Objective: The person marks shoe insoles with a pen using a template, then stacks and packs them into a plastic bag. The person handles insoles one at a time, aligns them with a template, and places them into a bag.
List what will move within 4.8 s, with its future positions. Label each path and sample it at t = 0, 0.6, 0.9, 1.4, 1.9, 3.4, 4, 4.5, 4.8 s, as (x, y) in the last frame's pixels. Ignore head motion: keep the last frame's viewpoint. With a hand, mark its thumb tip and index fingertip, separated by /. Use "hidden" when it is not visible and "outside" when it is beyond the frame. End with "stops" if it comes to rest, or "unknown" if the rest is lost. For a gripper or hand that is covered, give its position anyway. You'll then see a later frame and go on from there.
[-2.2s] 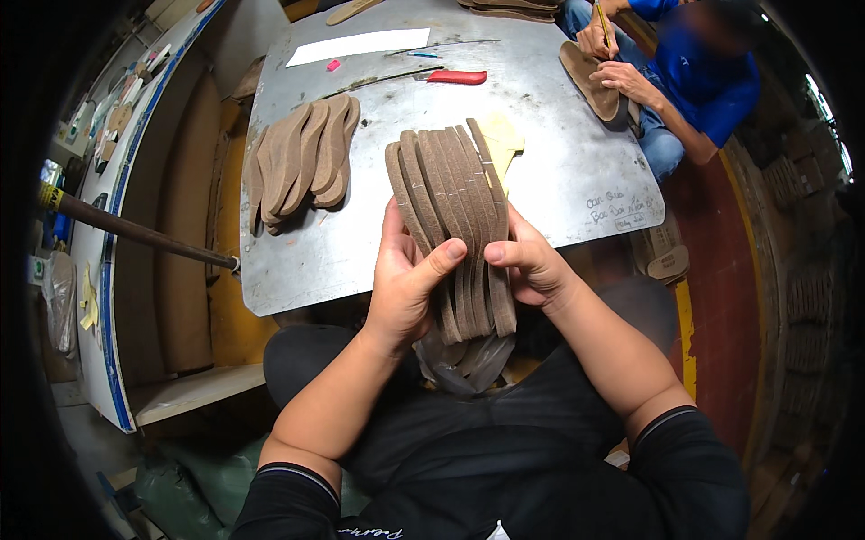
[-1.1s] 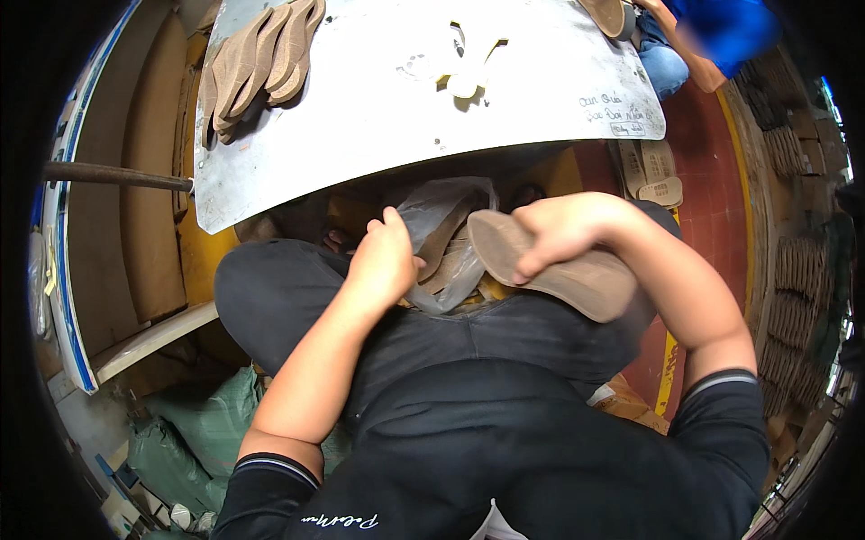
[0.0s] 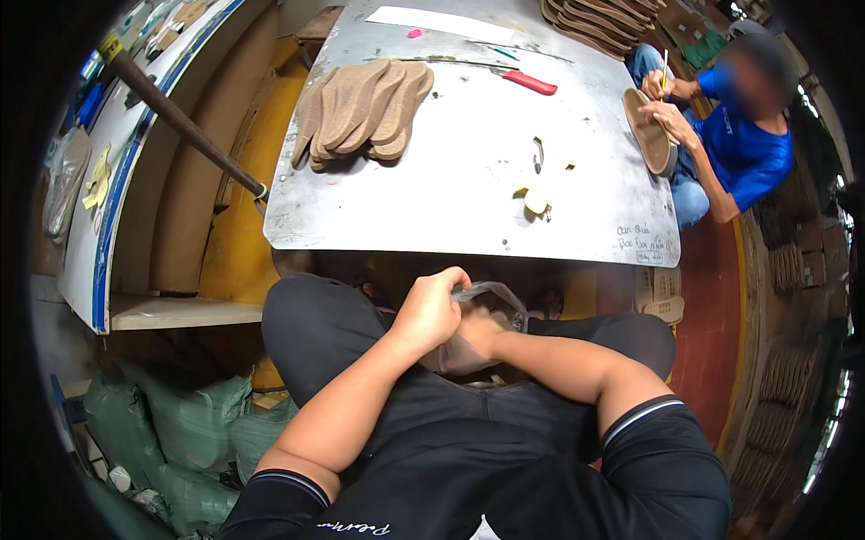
clear plastic bag: (476, 328) (465, 325) (471, 323) (476, 325) (480, 323) (482, 324) (487, 323) (488, 331) (505, 322)
small bunch of brown insoles: (401, 111) (401, 111) (401, 111) (401, 111) (401, 111) (435, 147) (517, 311) (485, 319) (485, 332)
left hand: (454, 302)/(463, 288) (408, 291)/(422, 276) (415, 284)/(426, 267) (427, 309)/(438, 262) (437, 321)/(448, 277) (431, 320)/(462, 274) (421, 335)/(432, 312) (436, 333)/(451, 297) (452, 344)/(479, 314)
right hand: (457, 358)/(452, 317) (534, 347)/(530, 344) (551, 320)/(551, 320) (544, 346)/(526, 322) (477, 275)/(474, 256) (467, 167)/(466, 160) (555, 318)/(538, 297) (503, 311)/(486, 301) (467, 318)/(471, 304)

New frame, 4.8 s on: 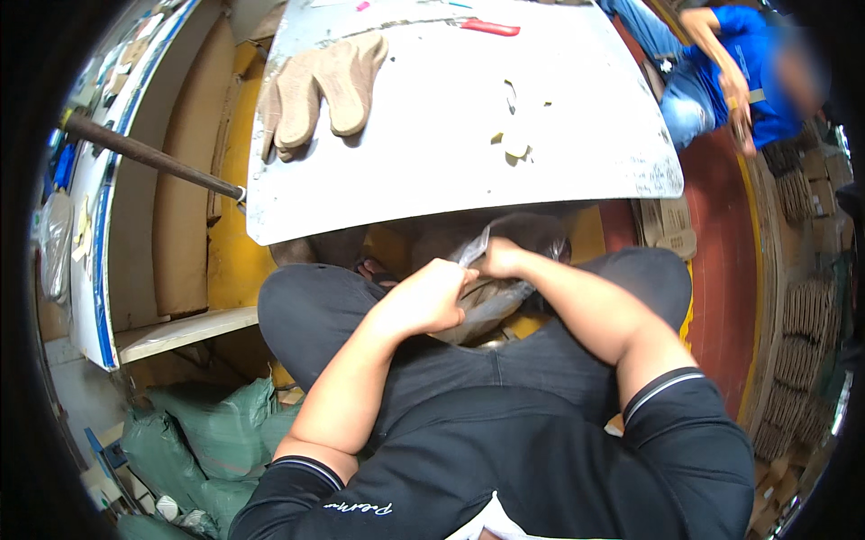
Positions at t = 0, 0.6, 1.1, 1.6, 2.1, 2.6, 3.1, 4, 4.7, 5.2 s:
clear plastic bag: (497, 277) (473, 290) (476, 287) (462, 294) (472, 298) stops
bunch of brown insoles: (349, 84) (349, 84) (349, 84) (357, 88) (487, 208) (511, 219) (503, 188) (520, 177) (526, 179) (530, 178)
thin bunch of brown insoles: (297, 99) (297, 99) (297, 99) (297, 99) (291, 92) (289, 113) (294, 84) (535, 172) stops
left hand: (446, 310)/(468, 274) (449, 306)/(468, 286) (454, 296)/(462, 285) (446, 281)/(442, 240) (319, 98)/(241, 103) (277, 120)/(255, 138) (292, 83)/(295, 76) (485, 178)/(461, 139) (292, 117)/(244, 110) (293, 117)/(239, 103)
right hand: (462, 280)/(465, 265) (481, 276)/(504, 280) (355, 87)/(393, 77) (331, 84)/(350, 76) (478, 177)/(461, 189) (508, 201)/(484, 200) (535, 145)/(485, 152) (535, 167)/(525, 144) (545, 172)/(525, 151) (544, 169)/(524, 148)

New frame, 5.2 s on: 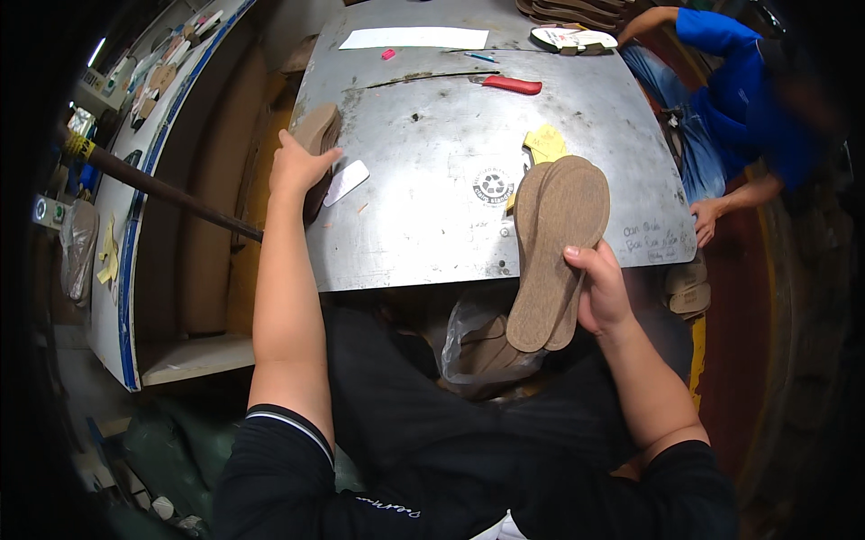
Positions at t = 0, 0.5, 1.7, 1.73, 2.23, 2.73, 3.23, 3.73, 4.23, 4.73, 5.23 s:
bunch of brown insoles: (554, 254) (552, 253) (575, 250) (577, 251) (571, 249) (554, 257) (576, 253) (553, 282) (547, 343) (501, 369) (485, 328)
stack of brown insoles: (316, 159) (301, 155) (467, 231) (466, 230) (467, 229) (481, 250) (490, 247) (589, 281) (547, 327) (504, 354) (494, 316)
left hand: (330, 157)/(279, 134) (317, 159)/(294, 157) (497, 273)/(478, 232) (495, 272)/(476, 232) (499, 274)/(484, 231) (486, 257)/(503, 236) (508, 256)/(500, 240) (419, 285)/(515, 261) (450, 328)/(448, 321) (442, 312)/(440, 318) (434, 325)/(433, 329)
right hand: (569, 247)/(552, 220) (569, 246)/(551, 220) (615, 236)/(559, 214) (616, 236)/(558, 214) (618, 235)/(556, 209) (577, 248)/(544, 220) (570, 237)/(574, 210) (558, 301)/(571, 209) (550, 365)/(514, 319) (502, 386)/(459, 353) (456, 356)/(418, 333)

